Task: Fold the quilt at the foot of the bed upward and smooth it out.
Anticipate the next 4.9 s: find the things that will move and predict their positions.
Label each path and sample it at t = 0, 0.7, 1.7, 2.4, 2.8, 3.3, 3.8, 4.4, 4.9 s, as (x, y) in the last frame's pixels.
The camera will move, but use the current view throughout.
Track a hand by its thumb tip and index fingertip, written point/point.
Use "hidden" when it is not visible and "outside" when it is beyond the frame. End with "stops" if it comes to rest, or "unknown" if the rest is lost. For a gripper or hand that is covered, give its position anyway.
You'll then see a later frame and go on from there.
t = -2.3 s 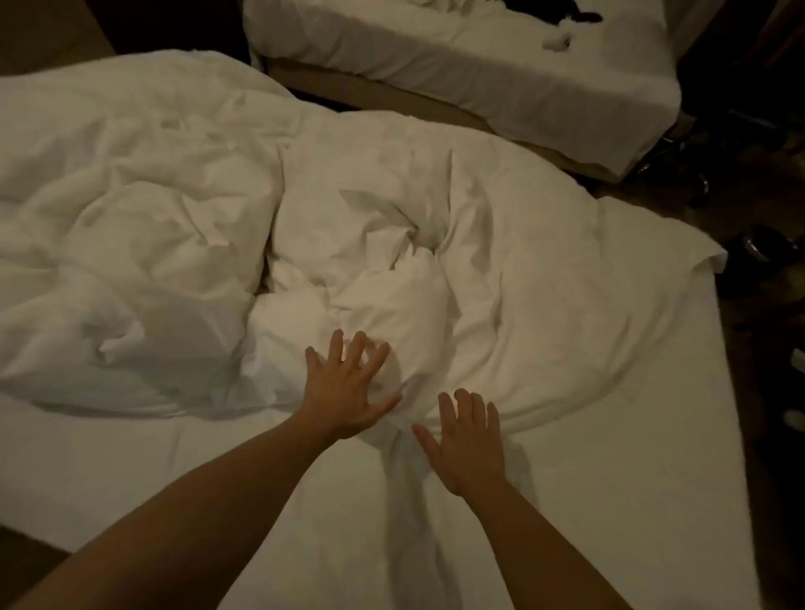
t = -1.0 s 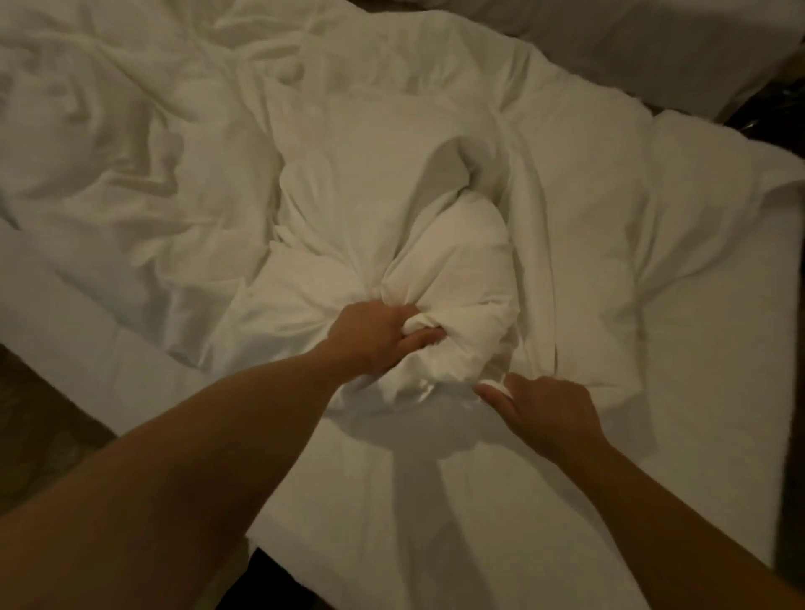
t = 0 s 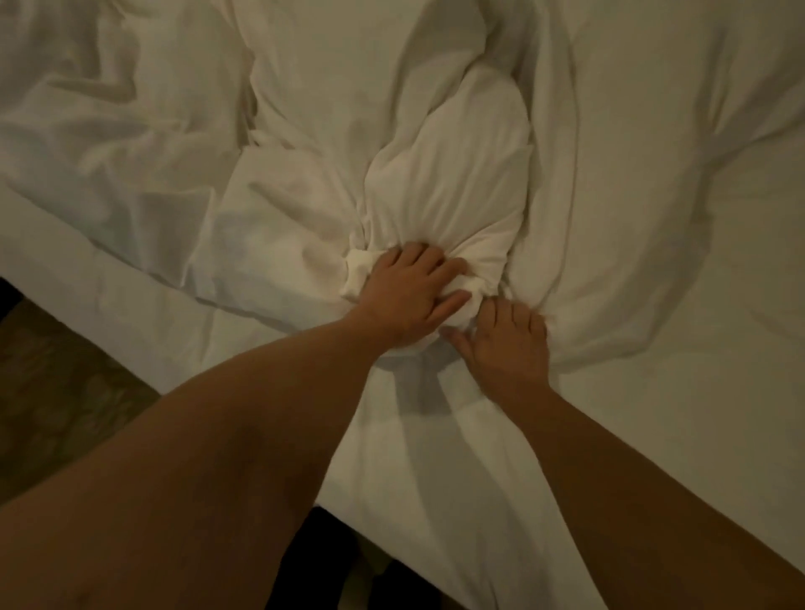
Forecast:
white quilt: (333, 113) (398, 156) (431, 229) (495, 250) (520, 329) (513, 329) (516, 355) (572, 414) (547, 391)
left hand: (461, 293)/(451, 268) (460, 388)/(410, 383) (589, 397)/(563, 341) (622, 444)/(558, 411) (606, 488)/(536, 460) (652, 501)/(633, 440) (646, 507)/(618, 457) (633, 569)/(587, 527) (679, 579)/(651, 513)
right hand: (449, 319)/(491, 319) outside (530, 481)/(574, 429) (704, 591)/(697, 514) outside (595, 588)/(628, 536) (613, 595)/(640, 550) outside outside

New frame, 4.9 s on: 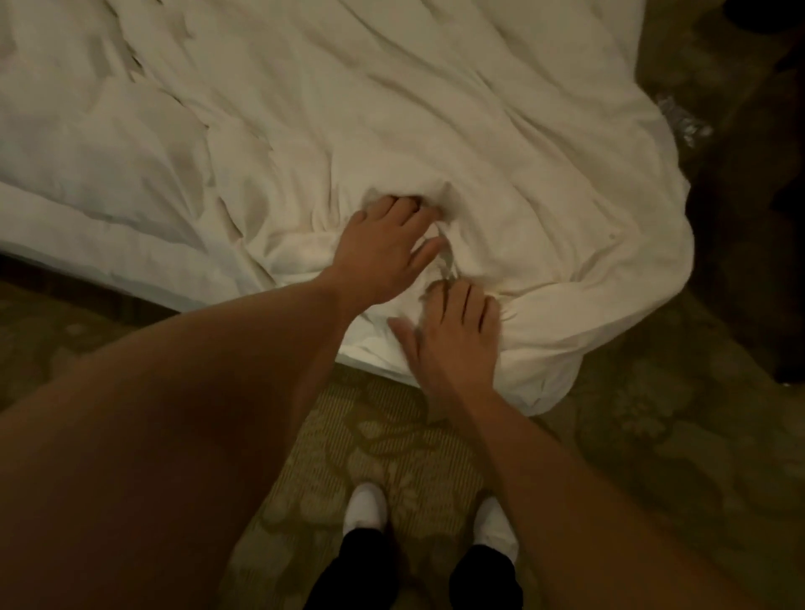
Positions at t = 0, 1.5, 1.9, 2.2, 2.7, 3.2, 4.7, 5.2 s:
white quilt: (327, 138) (425, 164) (473, 193) (479, 195) (448, 203) (419, 177) (285, 139) (277, 137)
left hand: (433, 239)/(423, 216) (564, 302)/(523, 252) (624, 340)/(603, 284) (627, 339)/(601, 291) (605, 354)/(590, 304) (526, 289)/(519, 242) (250, 227)/(253, 181) (230, 221)/(216, 199)
right hand: (402, 314)/(449, 297) (596, 327)/(626, 333) (692, 360)/(723, 365) (712, 332)/(693, 356) (691, 364)/(704, 396) (555, 288)/(591, 250) (284, 270)/(327, 248) unknown

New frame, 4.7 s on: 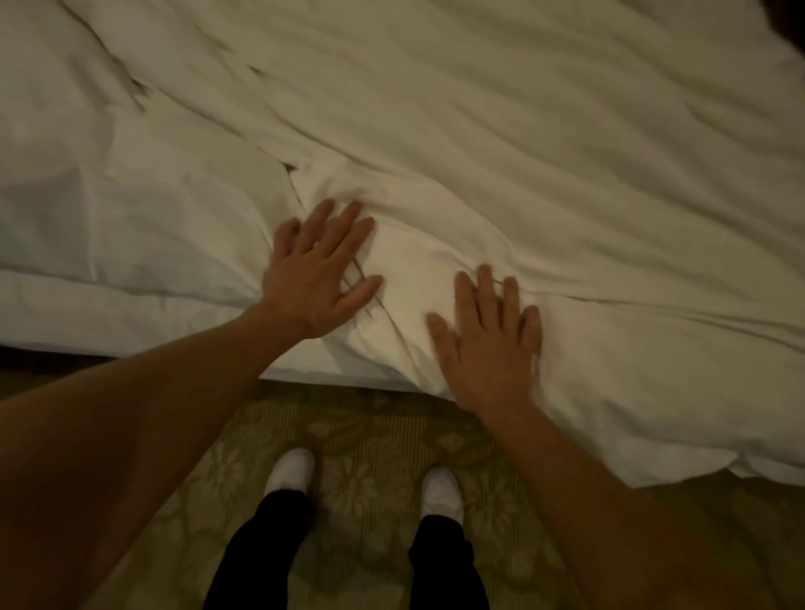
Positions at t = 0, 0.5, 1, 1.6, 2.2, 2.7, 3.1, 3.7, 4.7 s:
white quilt: (402, 163) (385, 161) (370, 173) (361, 199) (320, 178) (288, 210) (258, 213) (86, 168) (36, 219)
left hand: (373, 277)/(359, 219) (348, 274)/(307, 247) (360, 277)/(321, 280) (337, 345)/(297, 344) (281, 307)/(270, 283) (253, 328)/(229, 346) (236, 382)/(228, 379) (7, 273)/(34, 246) (11, 341)/(27, 345)

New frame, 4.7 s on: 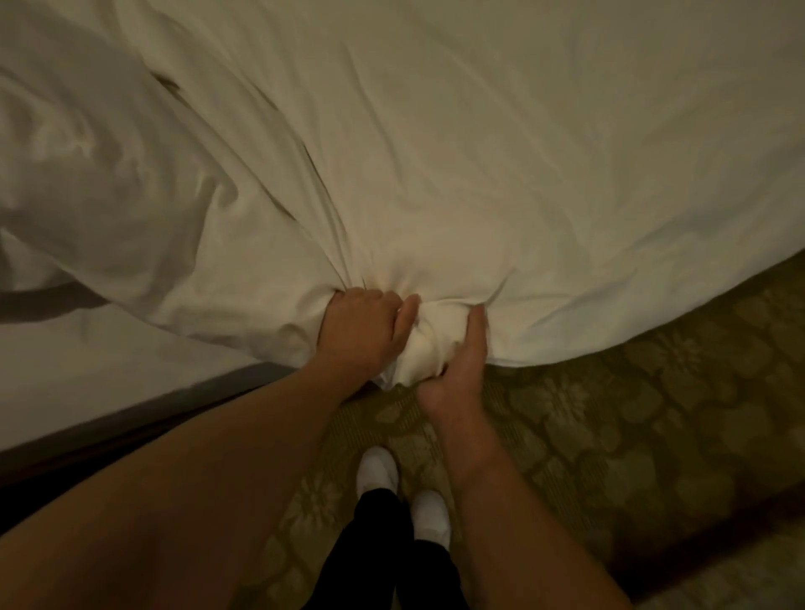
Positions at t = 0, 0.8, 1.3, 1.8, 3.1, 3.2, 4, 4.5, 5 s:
white quilt: (421, 157) (323, 149) (275, 142) (326, 203) (43, 160) (55, 164) outside outside outside
left hand: (409, 304)/(389, 320) (236, 231)/(225, 197) (244, 239)/(235, 268) (274, 337)/(257, 356) (34, 299)/(22, 291) (46, 328)/(33, 316) outside outside outside
right hand: (470, 302)/(437, 303) (325, 258)/(330, 261) (318, 264)/(333, 284) (345, 376)/(352, 387) (70, 290)/(182, 332) (107, 324)/(206, 372) outside/(169, 368) outside/(54, 294) outside/(87, 360)

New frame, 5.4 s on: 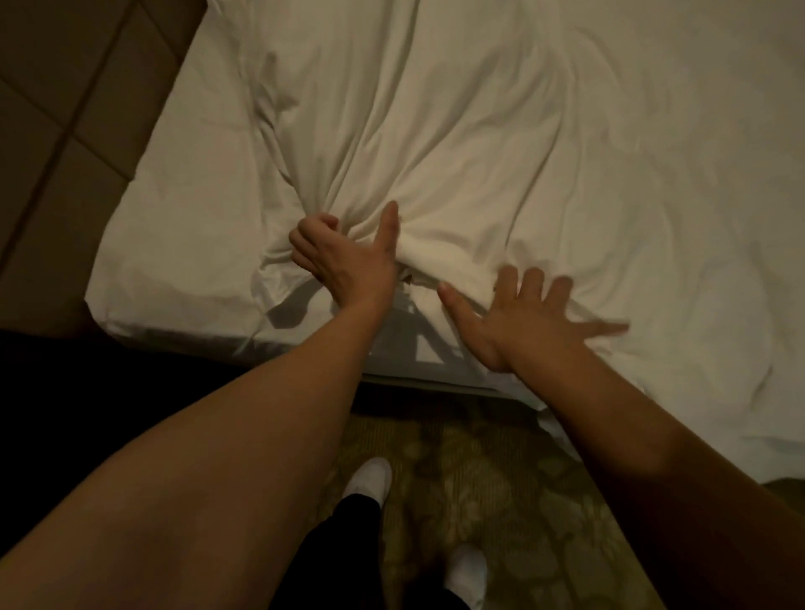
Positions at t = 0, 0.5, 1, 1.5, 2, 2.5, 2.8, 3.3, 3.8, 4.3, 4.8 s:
white quilt: (553, 189) (525, 188) (531, 185) (449, 193) (420, 189) (314, 218) (311, 237) (281, 253) (309, 248) (335, 148) outside
left hand: (394, 208)/(340, 227) (398, 231)/(384, 258) (336, 243)/(333, 270) (260, 280)/(257, 290) (262, 274)/(286, 290) (139, 291)/(134, 296) (159, 330)/(173, 323) (132, 348)/(130, 361) (179, 267)/(160, 271) (187, 164)/(169, 191) outside
right hand: (449, 284)/(510, 265) (419, 262)/(469, 237) (388, 248)/(442, 211) (315, 294)/(339, 246) (290, 284)/(329, 237) (184, 301)/(212, 239) (188, 300)/(219, 245) (129, 346)/(157, 285) (197, 302)/(204, 255) (251, 172)/(256, 124) outside

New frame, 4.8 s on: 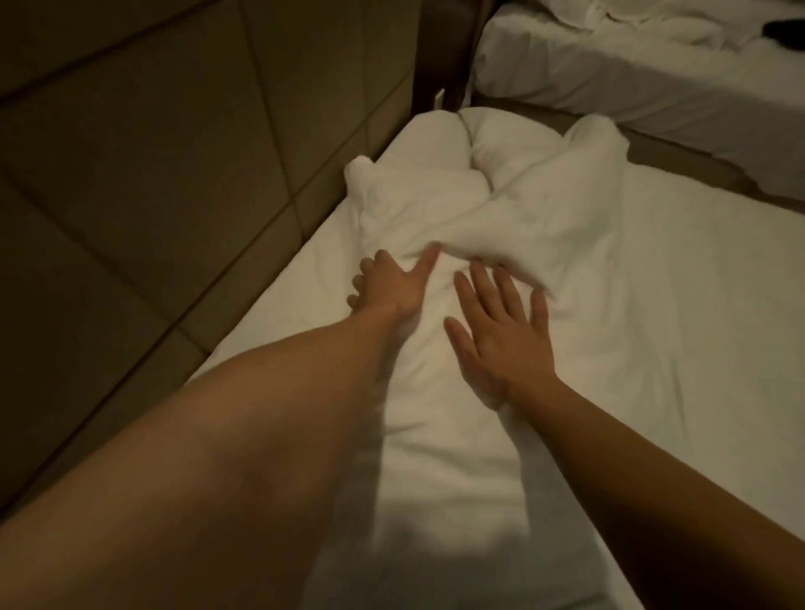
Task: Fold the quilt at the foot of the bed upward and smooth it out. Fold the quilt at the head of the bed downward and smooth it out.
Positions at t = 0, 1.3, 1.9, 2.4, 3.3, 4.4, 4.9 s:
white quilt: (591, 365) (567, 168) (540, 181) (515, 190) (637, 383) stops
left hand: (434, 242)/(390, 260) (419, 56)/(399, 69) (483, 129)/(464, 117) (475, 139)/(456, 124) (563, 84)/(525, 77) unknown
right hand: (453, 316)/(465, 269) (486, 135)/(497, 127) (485, 140)/(499, 131) (481, 145)/(494, 130) (577, 136)/(586, 130) unknown

